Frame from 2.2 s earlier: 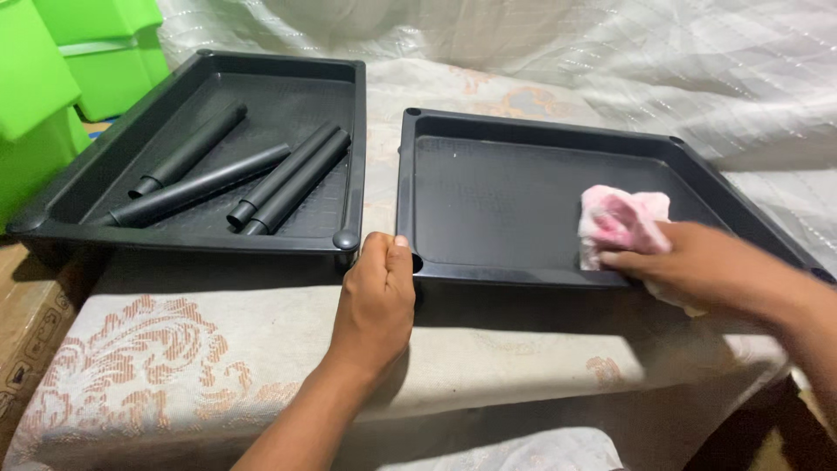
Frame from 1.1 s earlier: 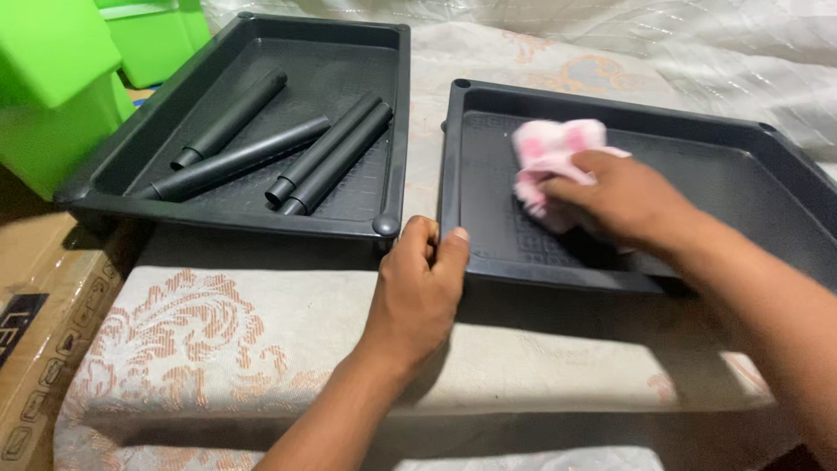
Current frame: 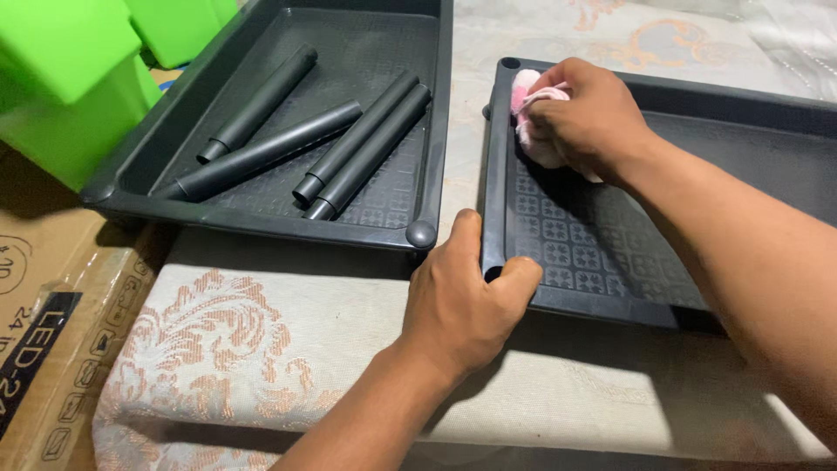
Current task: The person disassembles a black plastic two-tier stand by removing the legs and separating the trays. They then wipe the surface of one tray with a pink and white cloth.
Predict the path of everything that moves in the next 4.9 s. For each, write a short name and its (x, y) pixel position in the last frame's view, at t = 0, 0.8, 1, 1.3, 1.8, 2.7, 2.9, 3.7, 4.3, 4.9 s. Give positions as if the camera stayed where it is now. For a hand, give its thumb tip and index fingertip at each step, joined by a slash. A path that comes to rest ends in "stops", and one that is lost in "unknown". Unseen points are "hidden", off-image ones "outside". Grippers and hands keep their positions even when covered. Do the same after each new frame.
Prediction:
pink and white cloth: (541, 120) (542, 218) (540, 205) (552, 184) (560, 146) (560, 138) (553, 149) (539, 132) (550, 199) (770, 192)
left hand: (518, 260)/(489, 256) (513, 251)/(487, 252) (512, 253)/(488, 256) (518, 253)/(492, 254) (514, 254)/(491, 262) (516, 260)/(493, 260) (517, 258)/(492, 259) (502, 231)/(486, 249) (491, 224)/(482, 268) (494, 231)/(485, 279)
right hand: (534, 111)/(537, 97) (551, 237)/(543, 221) (543, 237)/(539, 200) (515, 155)/(520, 161) (531, 114)/(570, 140) (537, 126)/(523, 108) (537, 140)/(522, 124) (522, 125)/(519, 120) (540, 238)/(535, 195) (734, 181)/(769, 191)

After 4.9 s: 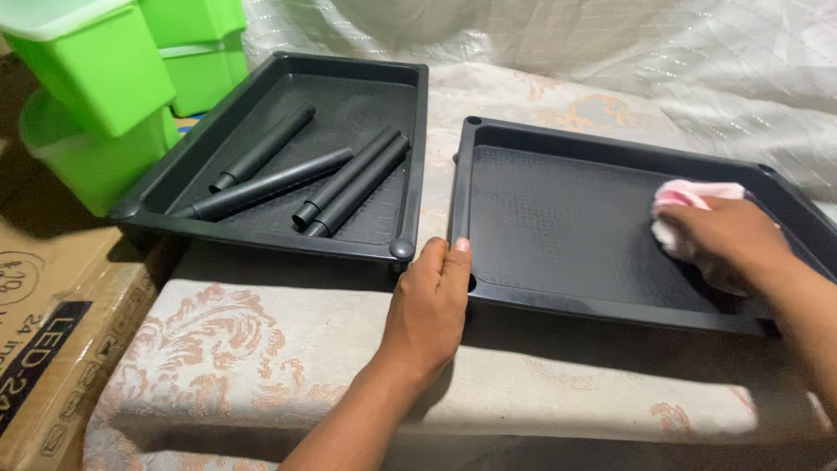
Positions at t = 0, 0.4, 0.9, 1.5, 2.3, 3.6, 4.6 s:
pink and white cloth: (691, 220) (540, 208) (671, 194) (604, 178) (597, 185) (702, 229) (727, 200)
left hand: (461, 240)/(457, 282) (461, 238)/(452, 278) (462, 237)/(453, 280) (492, 303)/(444, 271) (660, 424)/(626, 417) (464, 246)/(435, 187) (473, 246)/(449, 189)
right hand: (661, 211)/(692, 220) (516, 238)/(524, 207) (642, 186)/(650, 188) (571, 165)/(595, 174) (579, 159)/(586, 169) (675, 225)/(694, 252) (680, 179)/(689, 189)

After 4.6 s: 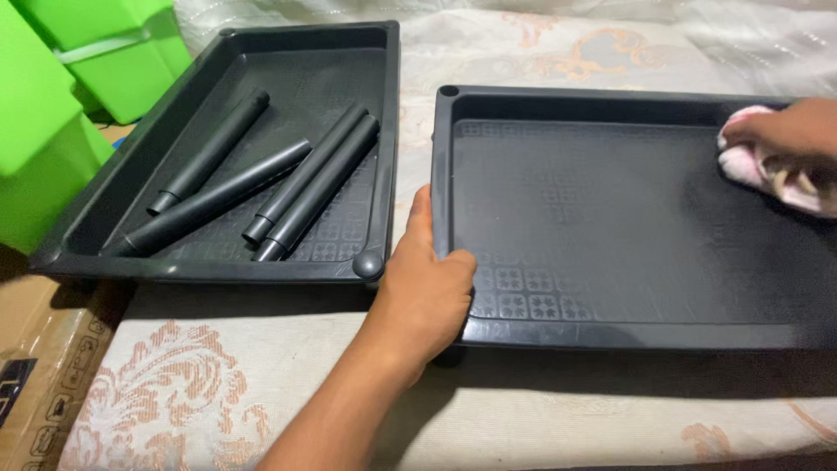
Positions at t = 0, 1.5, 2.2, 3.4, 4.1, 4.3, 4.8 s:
pink and white cloth: (769, 160) (524, 196) (591, 177) (505, 198) (719, 192) (728, 183) (505, 204)
left hand: (458, 266)/(425, 190) (428, 242)/(455, 240) (431, 249)/(459, 254) (458, 274)/(467, 275) (445, 273)/(470, 294) (444, 270)/(469, 296) (442, 274)/(460, 294)
right hand: (709, 138)/(718, 149) (496, 213)/(506, 187) (563, 165)/(582, 165) (477, 225)/(487, 204) (687, 181)/(709, 203) (692, 165)/(707, 181) (488, 252)/(492, 204)

